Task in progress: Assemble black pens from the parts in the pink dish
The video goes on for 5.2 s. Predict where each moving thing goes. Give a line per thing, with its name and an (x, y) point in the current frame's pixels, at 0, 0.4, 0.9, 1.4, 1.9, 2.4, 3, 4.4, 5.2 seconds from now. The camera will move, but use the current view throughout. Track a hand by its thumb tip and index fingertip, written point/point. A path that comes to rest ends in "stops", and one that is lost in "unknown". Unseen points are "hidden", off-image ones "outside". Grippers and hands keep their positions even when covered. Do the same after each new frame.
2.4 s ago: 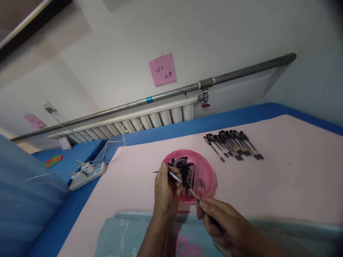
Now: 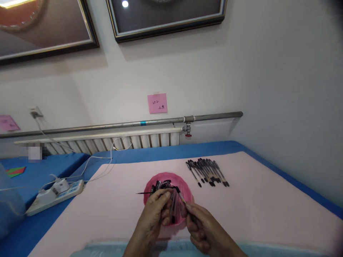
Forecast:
clear pen barrel with refill: (187, 206) (179, 213) (192, 205) (196, 206) (195, 206) (195, 208) (195, 208) (156, 183) (133, 180)
black pen cap: hidden hidden hidden (155, 201) (157, 196) (156, 193) (162, 201) (162, 200) (134, 192)
black pen tip cone: (178, 190) (169, 198) hidden hidden hidden hidden hidden hidden hidden
left hand: (171, 191)/(172, 190) (171, 190)/(167, 199) (165, 188)/(163, 195) (160, 188)/(159, 184) (158, 189)/(162, 183) (155, 184)/(162, 183) (164, 189)/(165, 192) (159, 185)/(160, 184) (135, 179)/(135, 178)
right hand: (184, 202)/(185, 212) (178, 213)/(180, 225) (190, 199)/(190, 211) (194, 195)/(190, 197) (193, 196)/(189, 197) (192, 197)/(187, 199) (192, 196)/(188, 199) (166, 183)/(168, 181) (170, 188)/(165, 191)

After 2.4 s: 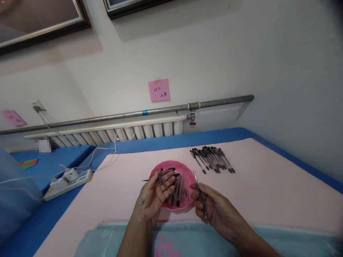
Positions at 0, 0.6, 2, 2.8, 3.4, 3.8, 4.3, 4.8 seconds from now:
clear pen barrel with refill: (200, 194) (200, 194) (160, 171) (138, 169) (135, 167) (139, 167) (141, 168) (142, 168)
black pen cap: (160, 180) (167, 188) (167, 187) (139, 180) (139, 179) (142, 181) stops
left hand: (159, 172)/(166, 171) (168, 177)/(170, 179) (163, 172)/(164, 172) (139, 168)/(139, 167) (137, 165)/(139, 167) (141, 166)/(142, 167) (143, 166)/(144, 167) (145, 166)/(145, 168)
right hand: (197, 184)/(192, 185) (198, 182)/(193, 185) (170, 171)/(173, 169) (175, 176)/(170, 178) (175, 172)/(169, 173) (167, 183)/(162, 184) (164, 182)/(166, 188) (163, 172)/(162, 173)

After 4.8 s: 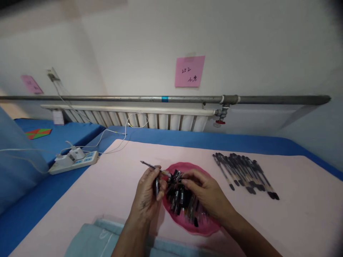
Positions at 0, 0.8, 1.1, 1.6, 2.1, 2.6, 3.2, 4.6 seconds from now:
clear pen barrel with refill: (155, 168) (160, 172) (161, 172) (163, 173) (163, 174) (163, 173) (166, 174) (189, 194)
black pen end plug: (181, 179) (182, 178) (183, 179) (183, 180) (184, 182) hidden hidden (182, 224)
left hand: (161, 167)/(160, 168) (172, 173)/(169, 174) (173, 173)/(169, 175) (174, 174)/(172, 176) (174, 174)/(171, 177) (176, 175)/(172, 176) (176, 177)/(173, 178) (192, 200)/(194, 204)
right hand: (183, 180)/(180, 180) (186, 179)/(183, 179) (184, 181)/(180, 178) (185, 180)/(178, 181) (185, 184)/(180, 184) (184, 186)/(181, 190) (183, 189)/(186, 198) (193, 173)/(194, 177)

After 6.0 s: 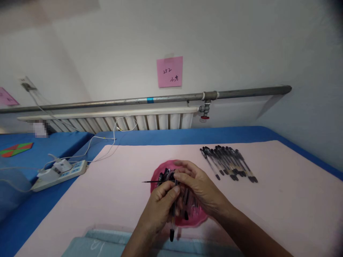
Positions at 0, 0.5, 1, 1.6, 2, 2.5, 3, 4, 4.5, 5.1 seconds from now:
clear pen barrel with refill: (174, 206) (172, 203) (159, 199) (156, 193) (158, 194) (169, 203) (171, 200) (168, 206) (176, 185) (175, 185)
black pen end plug: (172, 235) (169, 234) (159, 225) (158, 219) (160, 220) (164, 233) (167, 233) (166, 233) hidden hidden
black pen tip cone: hidden hidden hidden hidden hidden (181, 164) (176, 169) (172, 177) (183, 164) (181, 165)
left hand: (180, 185)/(181, 195) (178, 185)/(179, 195) (165, 178)/(167, 184) (159, 174)/(161, 180) (161, 173)/(163, 181) (178, 184)/(176, 196) (181, 185)/(183, 193) (178, 183)/(173, 186) (179, 182)/(180, 197) (178, 180)/(179, 193)
right hand: (177, 171)/(176, 162) (177, 172)/(175, 161) (193, 160)/(194, 158) (184, 181)/(183, 187) (186, 183)/(186, 191) (180, 161)/(182, 167) (177, 165)/(180, 172) (170, 175)/(172, 183) (180, 164)/(184, 170) (177, 167)/(181, 178)

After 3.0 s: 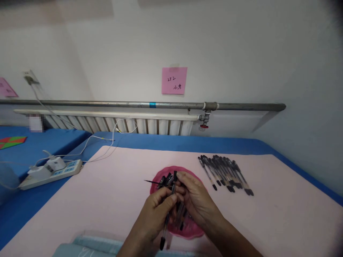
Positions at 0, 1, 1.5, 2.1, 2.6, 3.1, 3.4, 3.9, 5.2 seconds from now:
clear pen barrel with refill: (169, 208) (165, 214) (174, 193) (173, 192) (168, 186) (171, 190) (171, 190) (174, 194) (180, 194)
black pen tip cone: (175, 176) (170, 184) (182, 171) (180, 172) (174, 169) (179, 173) (179, 173) (186, 179) (190, 179)
left hand: (179, 193)/(180, 201) (177, 191)/(171, 193) (178, 190)/(177, 205) (177, 188)/(176, 201) (170, 183)/(170, 198) (173, 187)/(172, 202) (173, 187)/(173, 202) (177, 191)/(174, 208) (182, 193)/(175, 209)
right hand: (176, 172)/(179, 179) (168, 181)/(170, 190) (180, 171)/(183, 178) (177, 174)/(180, 185) (187, 173)/(189, 167) (187, 170)/(187, 168) (191, 167)/(185, 166) (192, 170)/(192, 169) (191, 163)/(179, 165)

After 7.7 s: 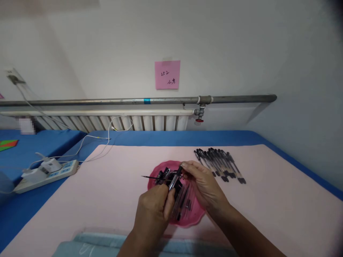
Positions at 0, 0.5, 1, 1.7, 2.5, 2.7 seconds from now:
clear pen barrel with refill: (170, 188) (181, 182) (195, 225) (192, 215) (240, 169) (238, 170)
black pen cap: hidden (165, 207) (161, 192) (176, 196) (235, 158) (235, 158)
black pen tip cone: (180, 171) (180, 187) (180, 210) hidden hidden hidden
left hand: (174, 191)/(171, 204) (165, 180)/(176, 189) (160, 182)/(159, 173) (179, 191)/(176, 183) (157, 176)/(154, 168) (147, 173)/(146, 171)
right hand: (181, 163)/(183, 167) (188, 170)/(182, 171) (184, 212)/(182, 225) (189, 213)/(182, 204) (244, 167)/(236, 164) (245, 164)/(239, 160)

